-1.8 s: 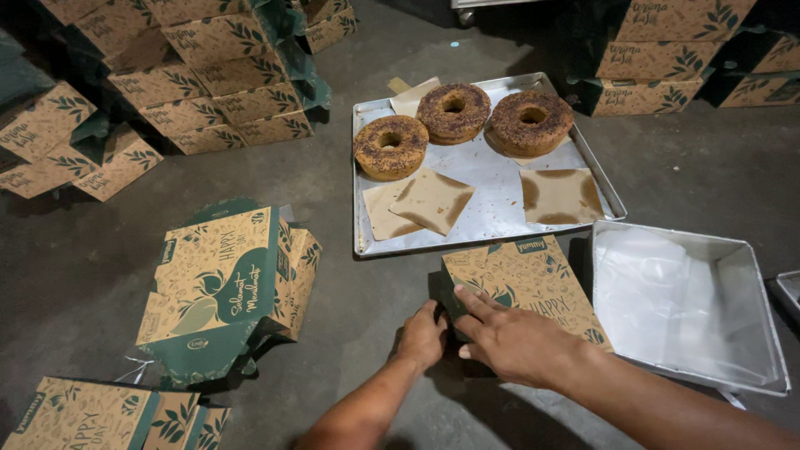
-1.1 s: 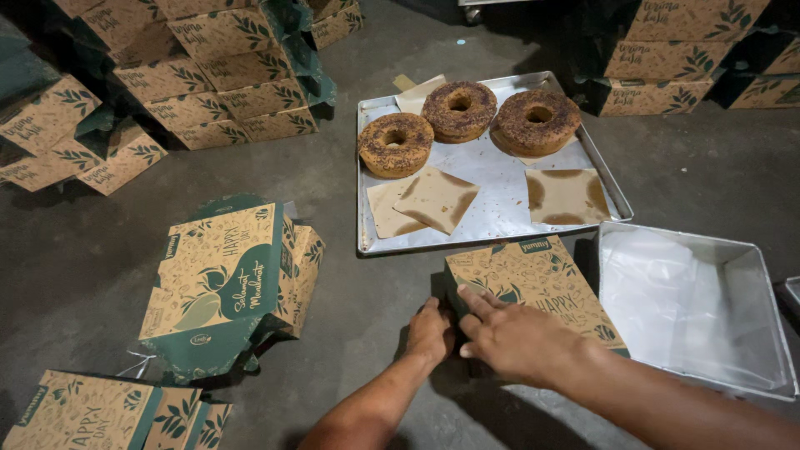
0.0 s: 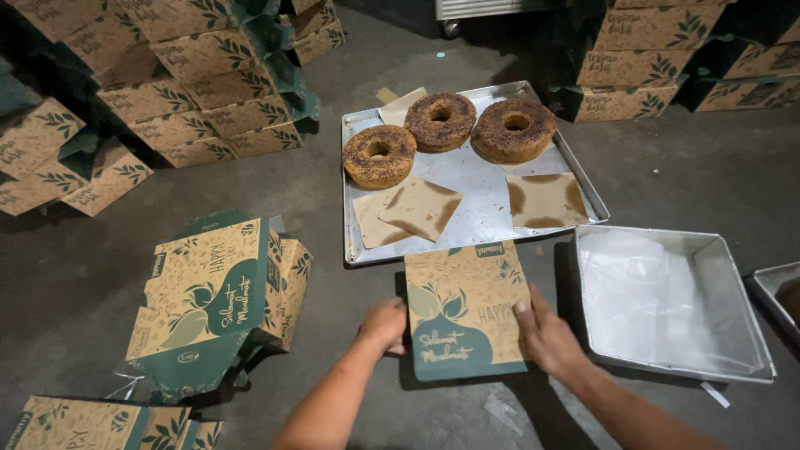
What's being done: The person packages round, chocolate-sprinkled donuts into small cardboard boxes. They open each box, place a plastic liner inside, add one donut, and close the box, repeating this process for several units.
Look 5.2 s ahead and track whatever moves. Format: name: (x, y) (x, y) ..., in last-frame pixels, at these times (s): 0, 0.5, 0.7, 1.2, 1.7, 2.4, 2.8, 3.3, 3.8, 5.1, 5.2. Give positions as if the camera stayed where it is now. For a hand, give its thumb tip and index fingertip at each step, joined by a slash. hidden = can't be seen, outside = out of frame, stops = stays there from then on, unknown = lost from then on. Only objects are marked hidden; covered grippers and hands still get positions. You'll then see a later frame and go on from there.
tan and green printed cardboard box: (468, 312) (431, 322) (389, 328) (334, 336) stops
tan and green printed cardboard box: (202, 294) (202, 294) (202, 294) (202, 294) (214, 295) (458, 199) (536, 340) (511, 319) (511, 319) (511, 319) (519, 332)
tan and green printed cardboard box: (288, 297) (288, 297) (288, 297) (288, 297) (280, 318) (456, 319) (507, 260) hidden hidden hidden hidden
clear plastic liner: hidden hidden hidden hidden hidden (230, 265) (230, 265) (236, 262) (239, 249) (446, 230) (451, 223)
left hand: (405, 299)/(409, 305) (387, 283)/(385, 297) (357, 293)/(341, 287) (271, 252)/(268, 255) (179, 239)/(213, 265) (388, 171)/(397, 202) (469, 317)/(454, 323) (270, 262)/(238, 263) (256, 263)/(226, 275) (433, 240)/(422, 227) (431, 234)/(422, 222)
right hand: (521, 301)/(529, 290) (481, 321)/(472, 326) (437, 328)/(435, 335) (318, 245)/(336, 228) (237, 242)/(310, 239) (502, 151)/(500, 171) (578, 303)/(578, 316) (360, 246)/(363, 219) (278, 267)/(283, 266) (540, 280)/(552, 259) (550, 269)/(556, 248)

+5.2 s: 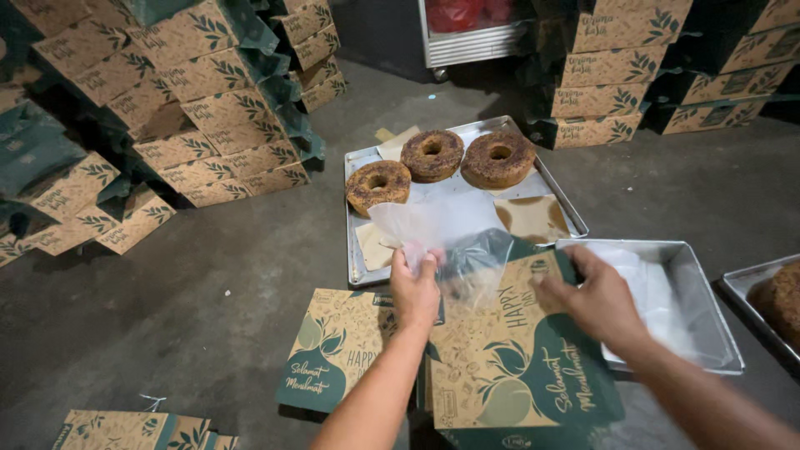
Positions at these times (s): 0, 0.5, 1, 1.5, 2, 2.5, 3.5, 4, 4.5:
tan and green printed cardboard box: (519, 347) (452, 358) (506, 351) (504, 346) (493, 346) (489, 345) (482, 344) (485, 351) (487, 355)
clear plastic liner: (444, 244) (389, 189) (376, 220) (483, 294) (514, 336) (520, 355) (476, 315) (454, 294) (453, 308)
left hand: (430, 256)/(421, 246) (398, 241)/(403, 228) (352, 221)/(365, 213) (480, 300)/(482, 281) (472, 361)/(456, 304) (472, 358)/(453, 295) (420, 311)/(428, 309) (418, 300)/(418, 294) (428, 307)/(432, 305)
right hand: (537, 282)/(543, 264) (427, 338)/(404, 272) (468, 272)/(474, 254) (516, 266)/(519, 270) (534, 280)/(524, 278) (533, 282)/(519, 287) (540, 273)/(525, 281) (517, 330)/(507, 271) (513, 317)/(508, 269)

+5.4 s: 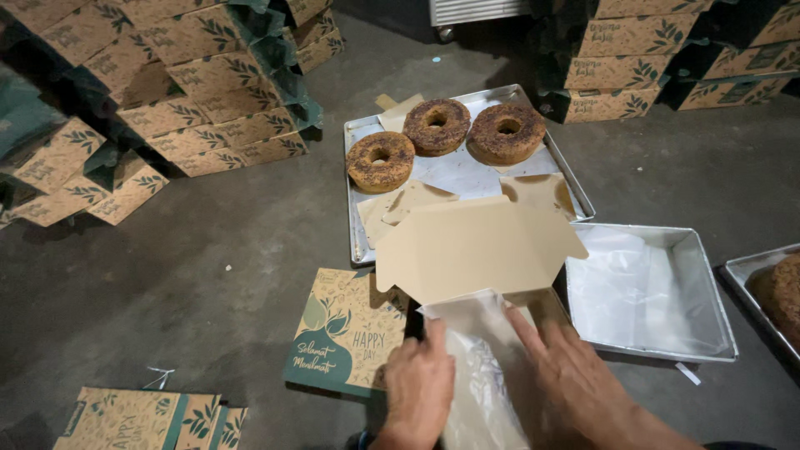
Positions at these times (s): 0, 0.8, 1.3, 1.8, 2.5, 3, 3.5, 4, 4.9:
clear plastic liner: (478, 369) (487, 345) (487, 355) hidden hidden hidden hidden (475, 435) (475, 435)
chocolate-sprinkled donut: (380, 160) (380, 160) (380, 160) (380, 160) (380, 173) (393, 176) (438, 123) (518, 250) (505, 359)
grease-stained brown paper square: hidden hidden hidden hidden (399, 218) (402, 216) (386, 179) (386, 170) (386, 170)
left hand: (448, 356)/(438, 326) (480, 371)/(482, 328) (481, 384)/(476, 340) (399, 221)/(395, 221) (359, 189)/(376, 198) (381, 190)/(379, 184) (373, 173)/(360, 182) (421, 256)/(469, 253) (389, 279)/(396, 283)
right hand: (544, 372)/(520, 307) (513, 393)/(494, 334) (538, 381)/(496, 334) (465, 226)/(464, 217) (382, 204)/(357, 157) (377, 181)/(376, 148) (434, 108)/(426, 92) (527, 267)/(473, 201) (517, 369)/(504, 334)

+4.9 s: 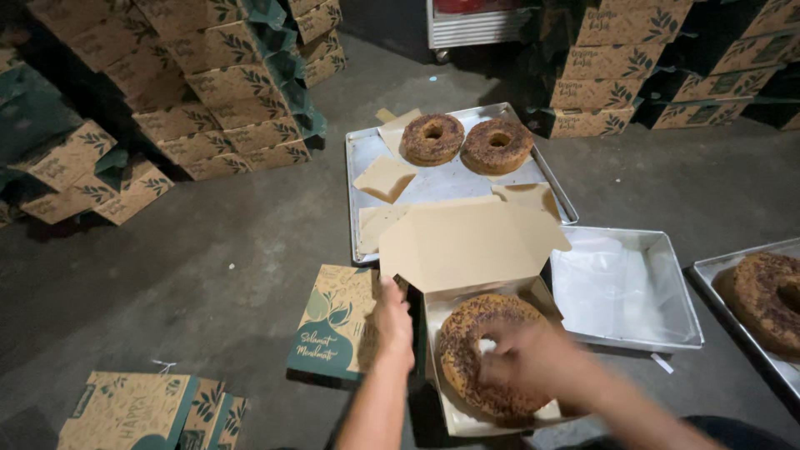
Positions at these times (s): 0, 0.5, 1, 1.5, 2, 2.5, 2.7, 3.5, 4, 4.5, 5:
tan and green printed cardboard box: (490, 331) (493, 310) (482, 320) (451, 318) (437, 318) (447, 321) (453, 322) (472, 325) (507, 318) (537, 305) (540, 304)
chocolate-sprinkled donut: (494, 354) (491, 323) hidden hidden hidden hidden hidden hidden hidden hidden hidden
left hand: (386, 276)/(392, 283) (351, 240)/(392, 242) (441, 299)/(406, 287) (418, 301)/(402, 281) (408, 295)/(402, 284) (413, 295)/(408, 283) (415, 296)/(404, 284) (432, 306)/(412, 291) (424, 314)/(427, 306) (451, 328)/(449, 317) (459, 318)/(450, 311)
right hand: (505, 361)/(493, 330) (614, 215)/(564, 221) (534, 307)/(527, 311) (517, 361)/(524, 302) (528, 350)/(514, 302) (537, 338)/(513, 296) (540, 342)/(519, 302) (540, 333)/(538, 329) (477, 371)/(470, 293) (482, 359)/(457, 329) (491, 346)/(494, 336)

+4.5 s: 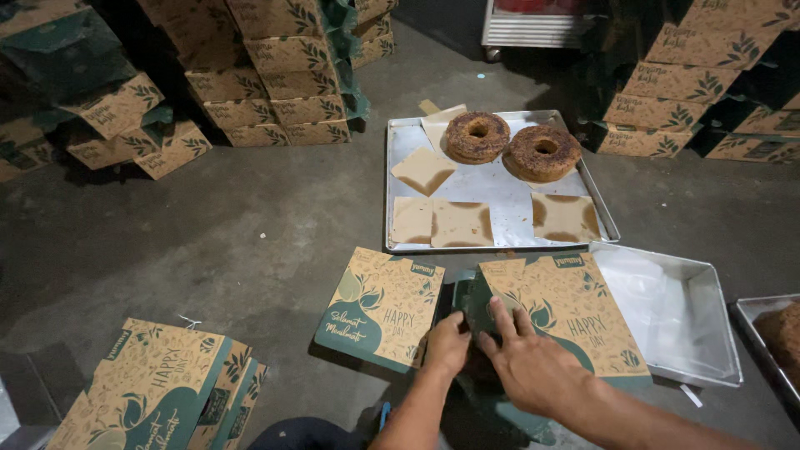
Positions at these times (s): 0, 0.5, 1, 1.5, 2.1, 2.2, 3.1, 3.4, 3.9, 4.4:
left hand: (474, 329)/(472, 317) (485, 320)/(475, 312) (471, 309)/(478, 310) (483, 322)/(474, 312) (482, 317)/(479, 316) (476, 312)/(479, 315) (475, 327)/(472, 314) (475, 323)/(467, 313) stops
right hand: (512, 365)/(487, 331) (525, 353)/(526, 344) (518, 354)/(522, 344) (517, 366)/(515, 345) (514, 360)/(517, 343) (513, 364)/(510, 344) (522, 362)/(525, 347) (515, 367)/(523, 353) (507, 369)/(514, 346) (519, 377)/(502, 348)

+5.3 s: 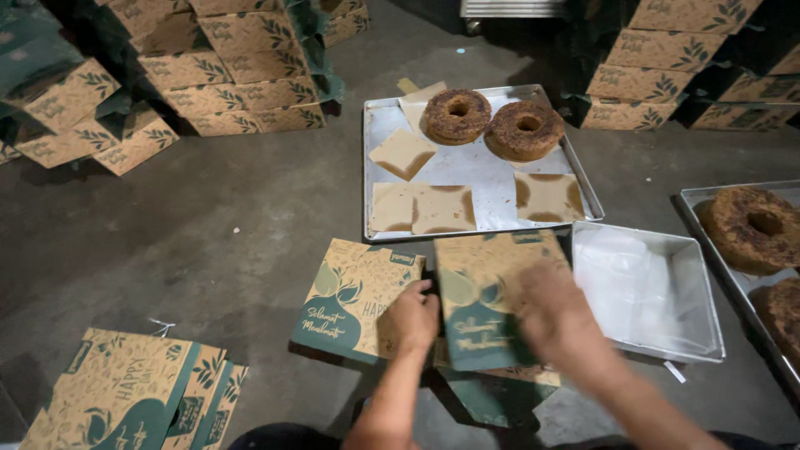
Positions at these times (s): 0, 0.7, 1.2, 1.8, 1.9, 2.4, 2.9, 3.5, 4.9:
tan and green printed cardboard box: (355, 300) (355, 300) (355, 300) (355, 300) (355, 300) (366, 286) (372, 296) (378, 298) (249, 221)
tan and green printed cardboard box: (502, 300) (493, 300) (357, 201) (265, 234) stops
tan and green printed cardboard box: (498, 394) (498, 394) (498, 394) (498, 394) (498, 394) (498, 394) (498, 394) (498, 394) (501, 321)
left hand: (434, 294)/(429, 284) (443, 281)/(425, 276) (315, 200)/(310, 205) (237, 244)/(230, 265) (244, 245)/(228, 275) (319, 231)/(329, 246) (324, 269)/(324, 279) (355, 280)/(363, 289) (465, 323)/(445, 327)
right hand: (525, 319)/(518, 284) (554, 298)/(529, 304) (407, 179)/(397, 179) (311, 223)/(326, 195) (330, 259)/(338, 218) (381, 325)/(357, 298) (384, 359)/(366, 324) (411, 290)/(415, 282) (516, 382)/(516, 298)

